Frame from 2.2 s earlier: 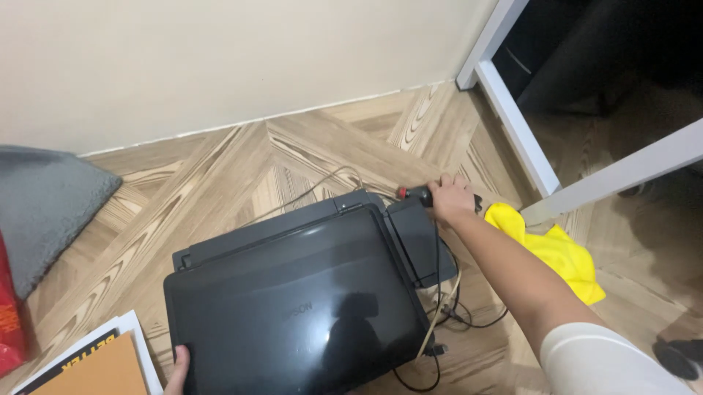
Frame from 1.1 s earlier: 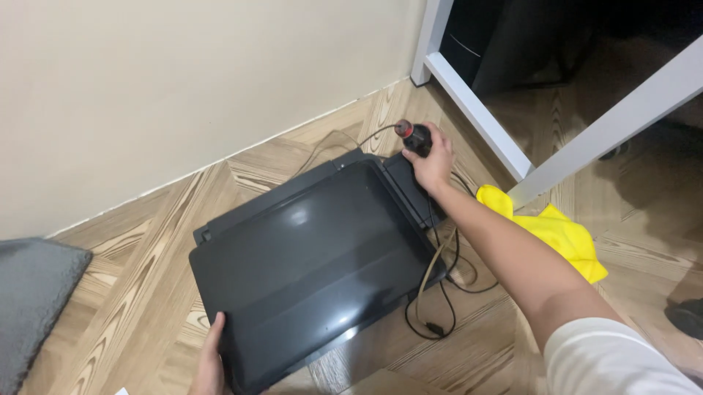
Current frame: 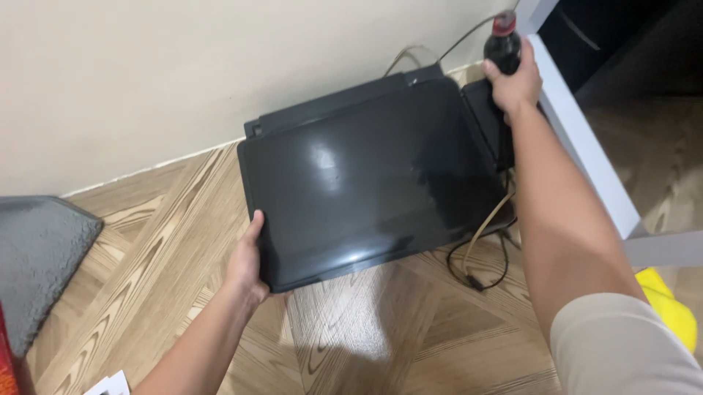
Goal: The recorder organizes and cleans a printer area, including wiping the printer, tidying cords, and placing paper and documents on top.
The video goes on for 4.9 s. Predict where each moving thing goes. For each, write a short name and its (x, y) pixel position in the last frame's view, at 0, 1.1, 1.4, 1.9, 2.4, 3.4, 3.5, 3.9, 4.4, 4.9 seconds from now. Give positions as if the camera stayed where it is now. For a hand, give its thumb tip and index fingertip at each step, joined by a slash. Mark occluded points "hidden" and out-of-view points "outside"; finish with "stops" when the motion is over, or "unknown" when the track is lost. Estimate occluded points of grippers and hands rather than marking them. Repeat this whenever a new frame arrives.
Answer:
small dark bottle with red cap: (503, 47) (483, 56) stops
yellow cloth: (667, 307) (634, 339) (555, 241) (499, 108) (504, 90) (417, 148) (464, 128) (392, 247) outside outside
black power cord: (489, 258) (489, 258) (489, 258) (489, 258) (489, 258) (489, 258) (489, 258) (489, 258) (537, 256) (665, 255)
beige printer cable: (487, 223) (487, 223) (487, 223) (487, 223) (487, 223) (487, 223) (487, 223) (487, 223) (537, 220) (590, 190)
left hand: (259, 211)/(283, 225) (286, 213)/(251, 221) (415, 204)/(376, 164) (433, 173)/(384, 131) (430, 179)/(383, 136) (362, 88)/(337, 52) (370, 95)/(351, 59) (407, 140)/(410, 101) (478, 279)/(487, 260) (485, 104)/(487, 126)
right hand: (483, 69)/(522, 37) (594, 358)/(592, 316) (600, 204)/(587, 179) (477, 111)/(482, 107) (457, 101)/(466, 87) (373, 182)/(389, 157) (418, 146)/(438, 125) (443, 301)/(421, 272) (520, 268)/(530, 240) (614, 258)/(607, 264)

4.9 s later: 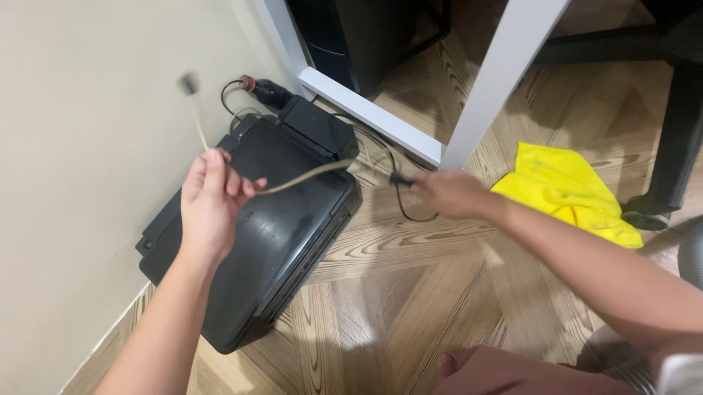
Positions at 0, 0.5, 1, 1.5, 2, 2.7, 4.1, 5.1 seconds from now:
black power cord: (398, 179) outside outside (217, 39) outside (155, 18) outside outside
beige printer cable: (297, 179) (261, 119) (266, 145) outside outside outside hidden outside
left hand: (218, 152)/(236, 163) (180, 87)/(196, 89) (234, 154)/(224, 165) (158, 54)/(177, 45) outside (109, 79)/(145, 92) outside outside
right hand: (412, 186)/(418, 190) outside outside (188, 56)/(180, 43) (248, 14)/(254, 9) outside outside outside

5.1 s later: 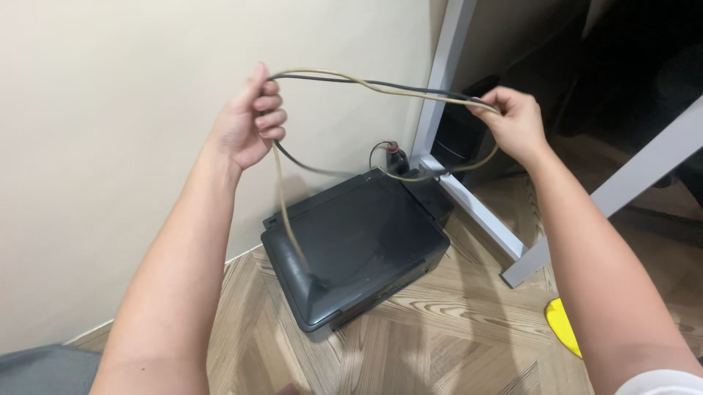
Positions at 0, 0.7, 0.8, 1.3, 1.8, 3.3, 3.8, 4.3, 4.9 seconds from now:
black power cord: (379, 84) (345, 48) (349, 51) (404, 76) (339, 157) (370, 171) (345, 186) (368, 186) (385, 178)
beige printer cable: (373, 87) (359, 70) (355, 79) (399, 82) (382, 169) (360, 191) (347, 195) (374, 182) (379, 187)
left hand: (261, 66)/(268, 93) (216, 40)/(243, 34) (259, 60)/(276, 36) (320, 97)/(320, 120) (272, 68)/(276, 56) (405, 166)/(392, 184) (358, 128)/(359, 148) (358, 140)/(359, 158) (369, 168)/(370, 175)
right hand: (474, 100)/(475, 109) (472, 119)/(472, 128) (444, 153)/(447, 148) (449, 91)/(448, 98) (421, 170)/(428, 172) (373, 182)/(375, 171) (386, 190)/(384, 227) (390, 176)/(372, 182) (401, 179)/(389, 178)

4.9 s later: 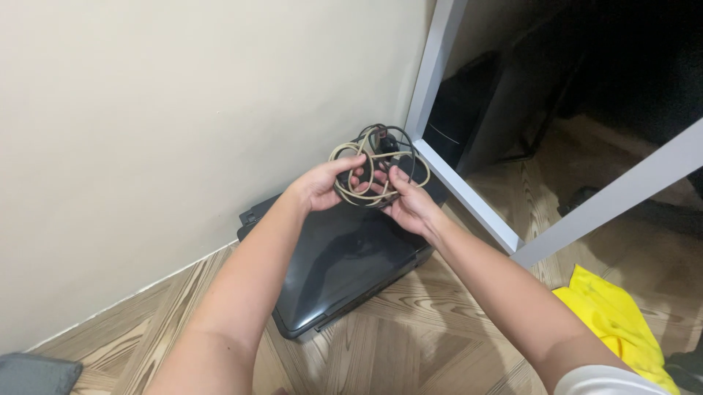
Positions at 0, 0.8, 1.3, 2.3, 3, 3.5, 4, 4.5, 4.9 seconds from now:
yellow cloth: (613, 324) (613, 324) (613, 324) (613, 324) (452, 225) (419, 191) (462, 217) (433, 214) (283, 273)
black power cord: (379, 165) (385, 147) (379, 166) (374, 166) (323, 188) stops
beige printer cable: (371, 176) (367, 158) (372, 162) (375, 160) (333, 182) stops
left hand: (360, 156)/(361, 163) (348, 165)/(355, 139) (345, 180)/(329, 168) (367, 178)/(363, 149) (397, 180)/(401, 162) (384, 160)/(376, 151) (421, 246)/(400, 208) (374, 366)/(349, 283) (301, 352)/(248, 317)
right hand: (395, 166)/(382, 166) (361, 145)/(352, 149) (360, 170)/(364, 168) (547, 317)/(548, 310) (451, 194)/(451, 178) (391, 185)/(391, 174) (464, 226)/(451, 202) (436, 207)/(433, 189) (253, 312)/(247, 286)

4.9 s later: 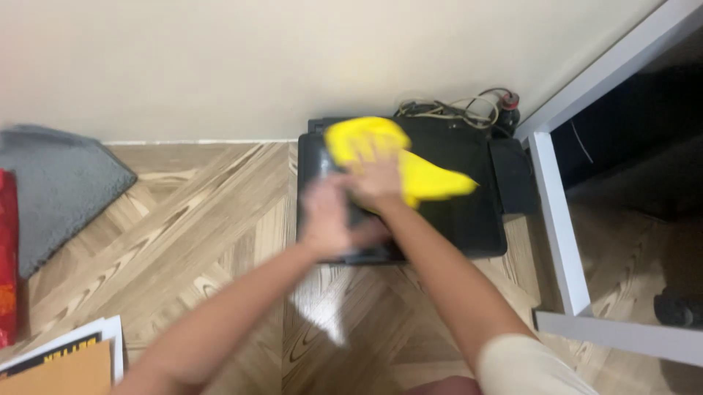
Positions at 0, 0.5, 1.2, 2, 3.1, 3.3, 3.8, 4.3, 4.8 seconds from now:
yellow cloth: (393, 162) (471, 211) (377, 277) (481, 279) (202, 283) stops
red Hard Copy paper pack: (8, 258) (8, 258) (8, 258) (8, 258) outside outside outside (103, 261) (127, 257)
stack of papers with brown envelope: (68, 364) (68, 364) (68, 364) (68, 364) (68, 364) (68, 364) (68, 364) (68, 364) outside
left hand: (374, 233)/(345, 180) (303, 234)/(289, 206) (303, 239)/(292, 211) (304, 229)/(290, 213) outside outside outside (65, 310)/(77, 284) outside
right hand: (344, 178)/(348, 153) (422, 196)/(452, 177) (346, 273)/(353, 261) (472, 284)/(481, 273) (147, 315)/(147, 282) (150, 316)/(149, 289) (115, 305)/(122, 281) (123, 264)/(125, 253) (144, 362)/(162, 353)

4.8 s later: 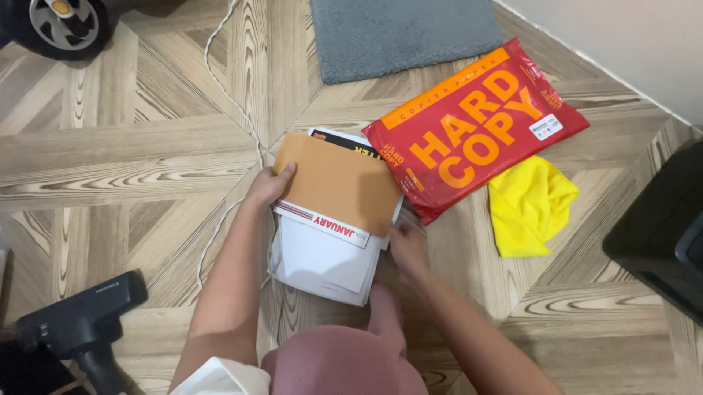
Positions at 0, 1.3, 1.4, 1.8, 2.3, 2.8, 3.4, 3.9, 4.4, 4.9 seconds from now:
stack of papers with brown envelope: (334, 214) (326, 206) (332, 201) (546, 174) outside outside outside outside outside outside
left hand: (298, 168)/(277, 176) (292, 187)/(295, 183) (293, 177)/(295, 173) (442, 105)/(439, 102) outside outside outside outside outside outside
right hand: (393, 221)/(396, 224) (349, 207)/(342, 203) (358, 205)/(350, 196) (553, 162)/(534, 145) outside outside outside outside outside outside

